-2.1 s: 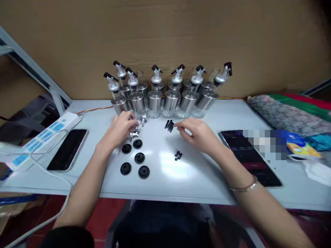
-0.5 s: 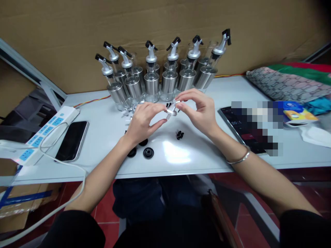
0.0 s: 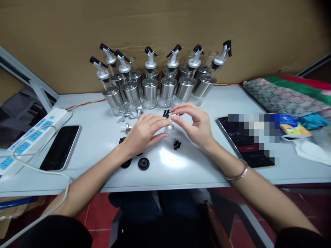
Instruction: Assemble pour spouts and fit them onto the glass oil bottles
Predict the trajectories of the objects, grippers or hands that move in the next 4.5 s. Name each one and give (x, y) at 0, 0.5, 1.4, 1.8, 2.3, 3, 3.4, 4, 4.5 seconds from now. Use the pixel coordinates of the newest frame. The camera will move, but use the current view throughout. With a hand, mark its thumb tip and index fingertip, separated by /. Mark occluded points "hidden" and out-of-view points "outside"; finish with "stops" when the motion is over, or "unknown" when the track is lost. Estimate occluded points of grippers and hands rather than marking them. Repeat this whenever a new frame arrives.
silver pour spout body: (170, 123) (164, 126) (166, 127) (167, 127) (164, 126) (164, 124) (166, 123) (170, 124) (168, 125)
small black spout cap: hidden (176, 142) (174, 136) (168, 141) (167, 138) (172, 115) (171, 113) (176, 116) hidden
left hand: (169, 135)/(172, 125) (164, 136)/(165, 129) (164, 139)/(168, 128) (164, 138)/(168, 128) (162, 135)/(165, 126) (163, 135)/(166, 126) (163, 136)/(167, 128) (164, 139)/(170, 130) (164, 140)/(169, 121)
right hand: (172, 117)/(172, 118) (176, 142)/(177, 142) (174, 138)/(173, 141) (171, 132)/(171, 131) (168, 140)/(166, 143) (172, 118)/(170, 115) (171, 119)/(169, 117) (175, 112)/(160, 120) (177, 113)/(165, 119)

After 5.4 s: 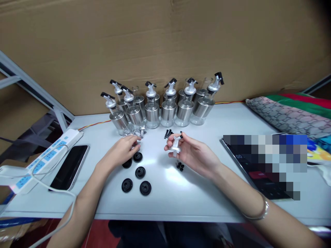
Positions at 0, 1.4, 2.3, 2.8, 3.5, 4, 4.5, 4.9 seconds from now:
silver pour spout body: (175, 146) (164, 165) (175, 150) (184, 142) (168, 143) (166, 145) stops
small black spout cap: hidden hidden (175, 143) (185, 133) hidden hidden hidden hidden
black ribbed rubber stopper: (138, 157) (152, 160) (160, 149) (160, 149) (161, 149) (160, 150) (159, 149) (160, 153)
left hand: (140, 144)/(141, 143) (152, 154)/(147, 158) (158, 154)/(156, 152) (156, 154)/(155, 154) (156, 152)/(156, 153) (154, 153)/(156, 155) (155, 153)/(156, 144) (157, 157)/(166, 142)
right hand: (179, 132)/(172, 139) (164, 156)/(156, 163) (175, 138)/(168, 146) (185, 127)/(175, 136) (176, 135)/(169, 137) (175, 137)/(168, 139) (175, 139)/(169, 140) (173, 140)/(168, 142)

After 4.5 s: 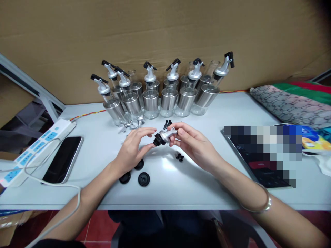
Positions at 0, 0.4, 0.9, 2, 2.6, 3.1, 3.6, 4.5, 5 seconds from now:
silver pour spout body: (167, 135) (168, 138) (167, 138) (166, 142) (165, 137) (160, 135) (159, 139) (159, 149) (160, 146)
black ribbed rubber stopper: (159, 140) (160, 144) (160, 145) (160, 148) (158, 142) (158, 142) (160, 146) (160, 158) (160, 154)
left hand: (154, 144)/(156, 134) (156, 149)/(167, 132) (155, 148)/(167, 134) (156, 150)/(168, 140) (153, 148)/(164, 131) (156, 150)/(162, 134) (158, 152)/(156, 148) (153, 162)/(151, 162) (155, 158)/(154, 157)
right hand: (177, 129)/(170, 130) (175, 131)/(169, 132) (173, 130)/(168, 132) (172, 134)/(167, 135) (171, 134)/(165, 131) (164, 145)/(163, 138) (164, 152)/(163, 143) (165, 163)/(168, 157) (167, 159)/(167, 154)

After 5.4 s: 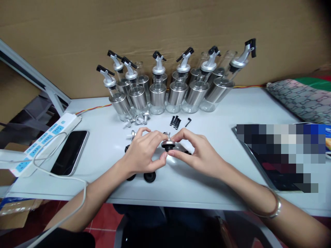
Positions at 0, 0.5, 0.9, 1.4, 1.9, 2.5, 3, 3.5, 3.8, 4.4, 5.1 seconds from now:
silver pour spout body: (168, 140) (170, 134) (169, 134) (167, 139) (164, 142) (165, 141) (165, 142) (165, 142) (165, 142) (163, 142) (161, 141)
black ribbed rubber stopper: (168, 147) (170, 144) (166, 143) (162, 145) (157, 147) (158, 148) (158, 148) (158, 148) (158, 149) (157, 148) (156, 146)
black L-shaped spout lever: (188, 122) (188, 122) (188, 122) (188, 123) (177, 130) (175, 134) (175, 134) (175, 134) (174, 135) (173, 141) (174, 143)
left hand: (164, 150)/(169, 142) (171, 149)/(172, 136) (166, 146)/(172, 135) (159, 148)/(168, 146) (155, 148)/(172, 133) (158, 147)/(175, 127) (159, 146)/(175, 125) (158, 147)/(174, 124) (158, 147)/(176, 126) (157, 146)/(171, 133) (156, 145)/(168, 134)
right hand: (168, 151)/(175, 146) (171, 146)/(179, 143) (173, 143)/(174, 143) (188, 131)/(185, 127) (181, 135)/(178, 133) (177, 140)/(175, 138) (177, 140)/(175, 138) (178, 140)/(176, 138) (177, 143)/(175, 141) (176, 144)/(170, 141) (180, 142)/(177, 144)

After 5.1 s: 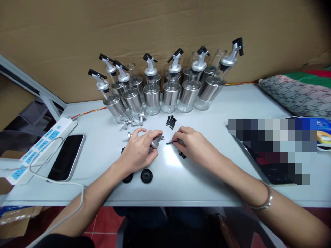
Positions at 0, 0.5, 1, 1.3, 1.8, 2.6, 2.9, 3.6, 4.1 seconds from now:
silver pour spout body: (157, 142) (160, 144) (159, 144) (159, 144) (157, 143) (157, 144) (157, 145) (159, 147) (160, 149)
black ribbed rubber stopper: (152, 147) (154, 149) (153, 149) (151, 149) (151, 150) (152, 151) (152, 152) (153, 152) (155, 155)
black L-shaped spout lever: (170, 143) (174, 135) (168, 132) (167, 134) (164, 136) (164, 136) (164, 136) (165, 140) (167, 142)
left hand: (152, 146)/(163, 134) (157, 152)/(164, 129) (154, 152)/(165, 127) (153, 151)/(164, 125) (154, 151)/(164, 130) (154, 152)/(162, 131) (153, 152)/(163, 132) (153, 151)/(166, 136) (156, 155)/(169, 137)
right hand: (176, 141)/(173, 144) (179, 137)/(179, 140) (173, 138)/(169, 137) (172, 141)/(167, 138) (170, 145)/(164, 138) (170, 145)/(164, 142) (169, 146)/(167, 145) (168, 148)/(168, 154) (169, 151)/(177, 161)

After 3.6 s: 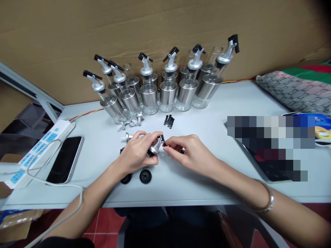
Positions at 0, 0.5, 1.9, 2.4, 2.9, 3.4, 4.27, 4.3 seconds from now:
black L-shaped spout lever: (162, 140) (165, 142) (164, 140) (164, 140) (169, 136) (166, 143) (168, 146) (167, 146)
left hand: (151, 151)/(164, 136) (154, 155)/(167, 137) (160, 153)/(163, 137) (163, 154)/(164, 136) (153, 151)/(165, 127) (155, 156)/(168, 135) (156, 156)/(169, 139) (155, 156)/(169, 139)
right hand: (166, 148)/(166, 154) (167, 151)/(174, 161) (163, 147)/(172, 163) (162, 147)/(172, 163) (166, 146)/(177, 160) (169, 153)/(180, 159) stops

